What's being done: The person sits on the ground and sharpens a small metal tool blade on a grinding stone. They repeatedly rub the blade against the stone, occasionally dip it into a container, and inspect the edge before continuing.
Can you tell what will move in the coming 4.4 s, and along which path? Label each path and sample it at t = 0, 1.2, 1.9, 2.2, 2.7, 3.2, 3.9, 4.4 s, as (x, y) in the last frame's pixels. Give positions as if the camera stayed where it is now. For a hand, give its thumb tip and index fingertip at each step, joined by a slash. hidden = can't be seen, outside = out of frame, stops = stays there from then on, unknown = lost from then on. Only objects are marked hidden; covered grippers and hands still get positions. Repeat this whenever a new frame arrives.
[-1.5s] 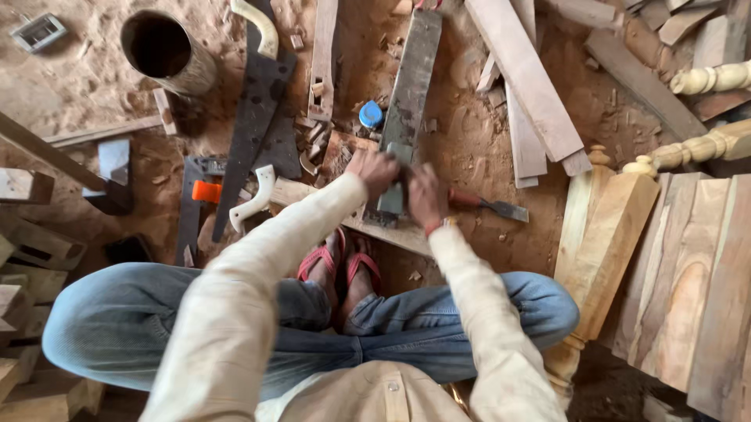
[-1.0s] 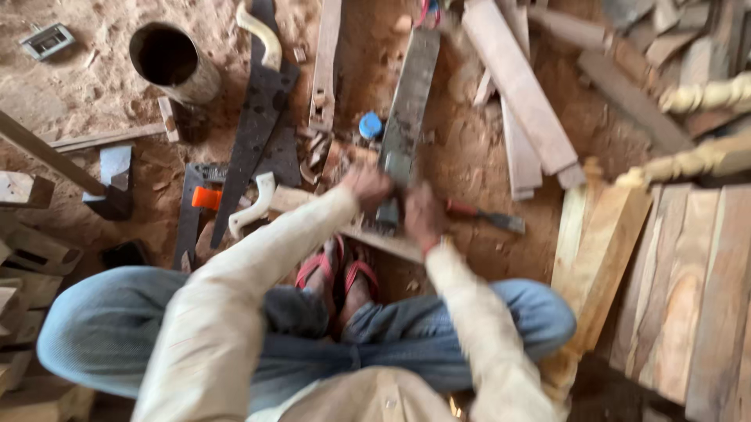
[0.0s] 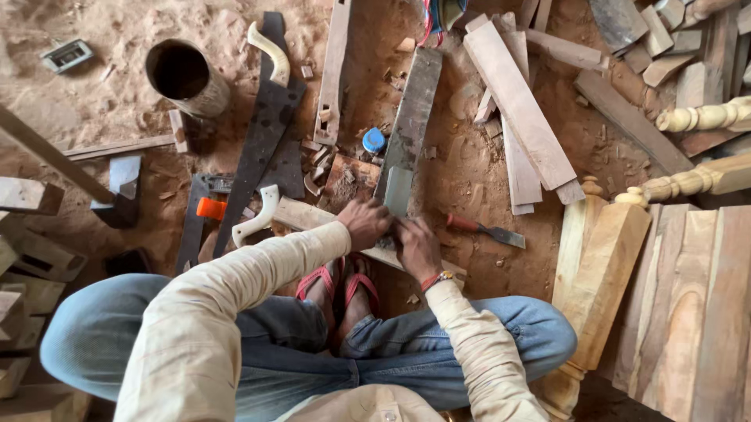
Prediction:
small metal planer blade in holder: (392, 227) (390, 220) (401, 180) (387, 223) (387, 226) (385, 230) (398, 190) (396, 192)
left hand: (383, 226)/(387, 215) (383, 218)/(386, 209) (400, 179)/(400, 171) (387, 221)/(383, 211) (384, 229)/(383, 221) (384, 231)/(381, 224) (399, 190)/(393, 181) (396, 192)/(395, 185)
right hand: (402, 232)/(395, 217) (400, 229)/(395, 211) (407, 184)/(408, 172) (401, 239)/(397, 221) (399, 241)/(398, 234) (400, 244)/(395, 232) (407, 195)/(405, 184) (405, 201)/(401, 186)

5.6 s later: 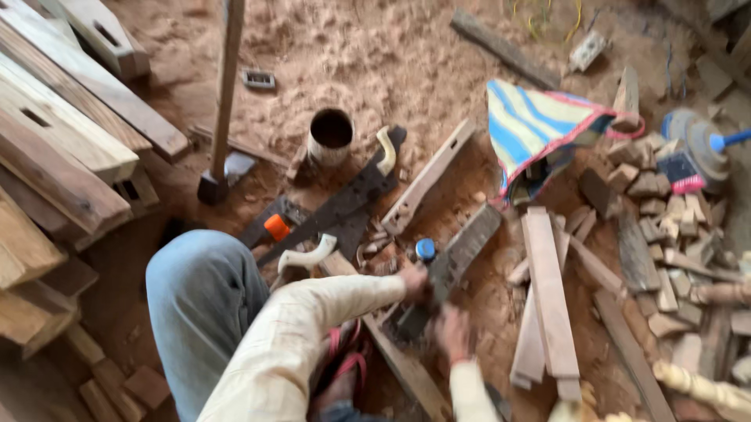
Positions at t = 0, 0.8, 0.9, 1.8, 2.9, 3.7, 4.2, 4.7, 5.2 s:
small metal planer blade in holder: (434, 293) (428, 296) (434, 288) (426, 296) (433, 289) (412, 311) stops
left hand: (437, 302)/(434, 292) (432, 301)/(431, 287) (444, 296)/(441, 283) (429, 300)/(428, 291) (436, 290)/(430, 284) (413, 309)/(416, 302) (412, 311)/(414, 303) (414, 314)/(416, 304) (411, 313)/(408, 298)
right hand: (438, 313)/(439, 308) (435, 315)/(435, 302) (438, 302)/(440, 290) (433, 306)/(432, 295) (435, 299)/(438, 288) (418, 324)/(420, 308) (417, 327)/(418, 314) (418, 327)/(420, 313) (415, 322)/(416, 309)

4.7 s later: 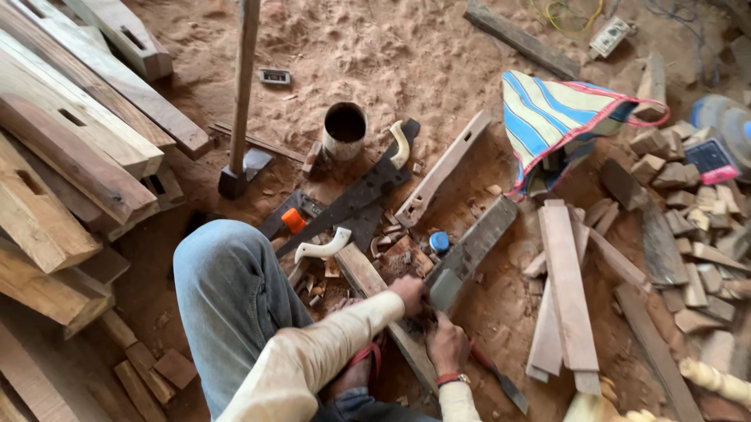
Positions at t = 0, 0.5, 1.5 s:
small metal planer blade in holder: (429, 305) (427, 303) (423, 230)
left hand: (430, 307)/(432, 297) (428, 306)/(425, 291) (424, 232)/(426, 227)
right hand: (435, 320)/(437, 307) (432, 315)/(433, 302) (454, 293)/(477, 273)

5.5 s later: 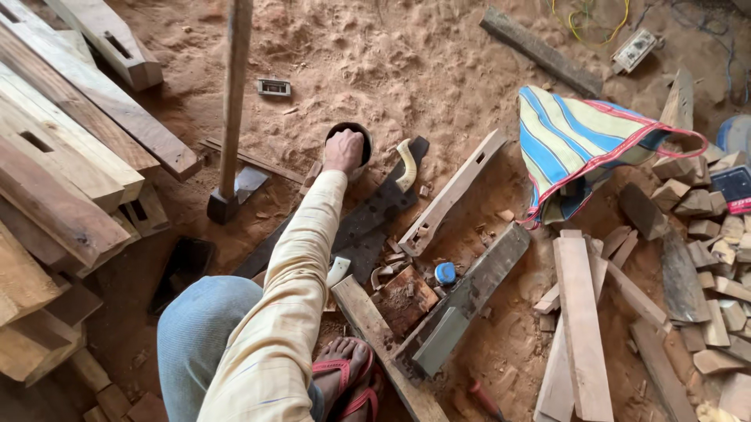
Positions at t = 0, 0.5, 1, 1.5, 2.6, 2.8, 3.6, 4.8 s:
small metal planer blade in holder: hidden hidden (348, 133) (420, 183) (479, 359) (480, 352) (478, 343) (481, 348)
left hand: (358, 139)/(359, 140) (359, 138)/(358, 133) (344, 134)/(344, 115) (413, 194)/(419, 179) (475, 356)/(481, 345) (474, 347)/(481, 342) (469, 334)/(482, 332) (471, 341)/(481, 335)

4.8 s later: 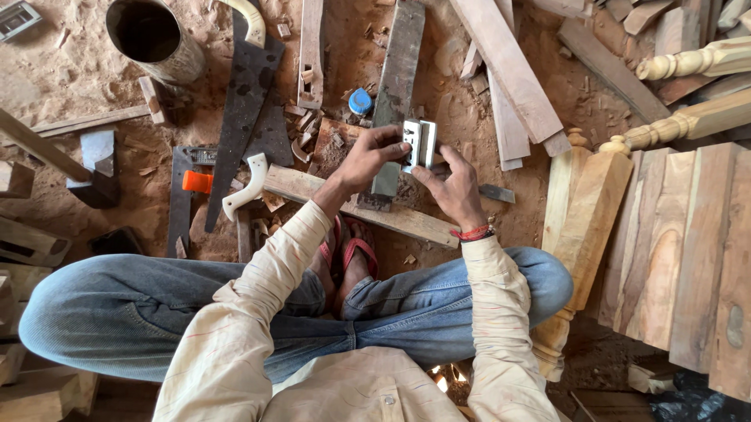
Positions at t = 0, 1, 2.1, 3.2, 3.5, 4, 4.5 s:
small metal planer blade in holder: (418, 145) (434, 165) (416, 140) (428, 162) (420, 151) (416, 138) (432, 163)
left hand: (406, 146)/(414, 135) (428, 171)/(425, 149) (403, 140)/(413, 130) (421, 164)/(427, 150) (410, 151)/(414, 139) (400, 138)/(413, 133) (420, 161)/(440, 159)
right hand: (414, 170)/(427, 146) (446, 149)/(459, 128) (419, 175)/(424, 149) (454, 148)/(463, 137) (434, 159)/(449, 139) (419, 180)/(440, 126) (417, 187)/(454, 127)

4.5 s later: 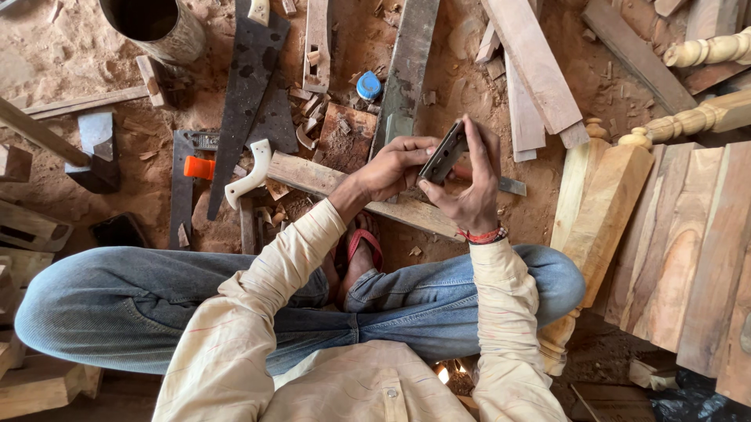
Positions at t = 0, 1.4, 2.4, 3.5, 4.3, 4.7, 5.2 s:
small metal planer blade in holder: (444, 154) (437, 150) (487, 161) (492, 156) (505, 163) (508, 168) (489, 168)
left hand: (431, 151)/(452, 149) (432, 135)/(433, 134) (450, 161)/(449, 132) (470, 198)/(493, 162) (460, 184)/(477, 145) (453, 176)/(462, 133) (488, 241)/(519, 185)
right hand: (426, 180)/(468, 117) (423, 177)/(463, 120) (529, 176)/(485, 117) (531, 175)/(494, 114) (549, 181)/(502, 118) (557, 183)/(505, 120) (532, 182)/(488, 119)

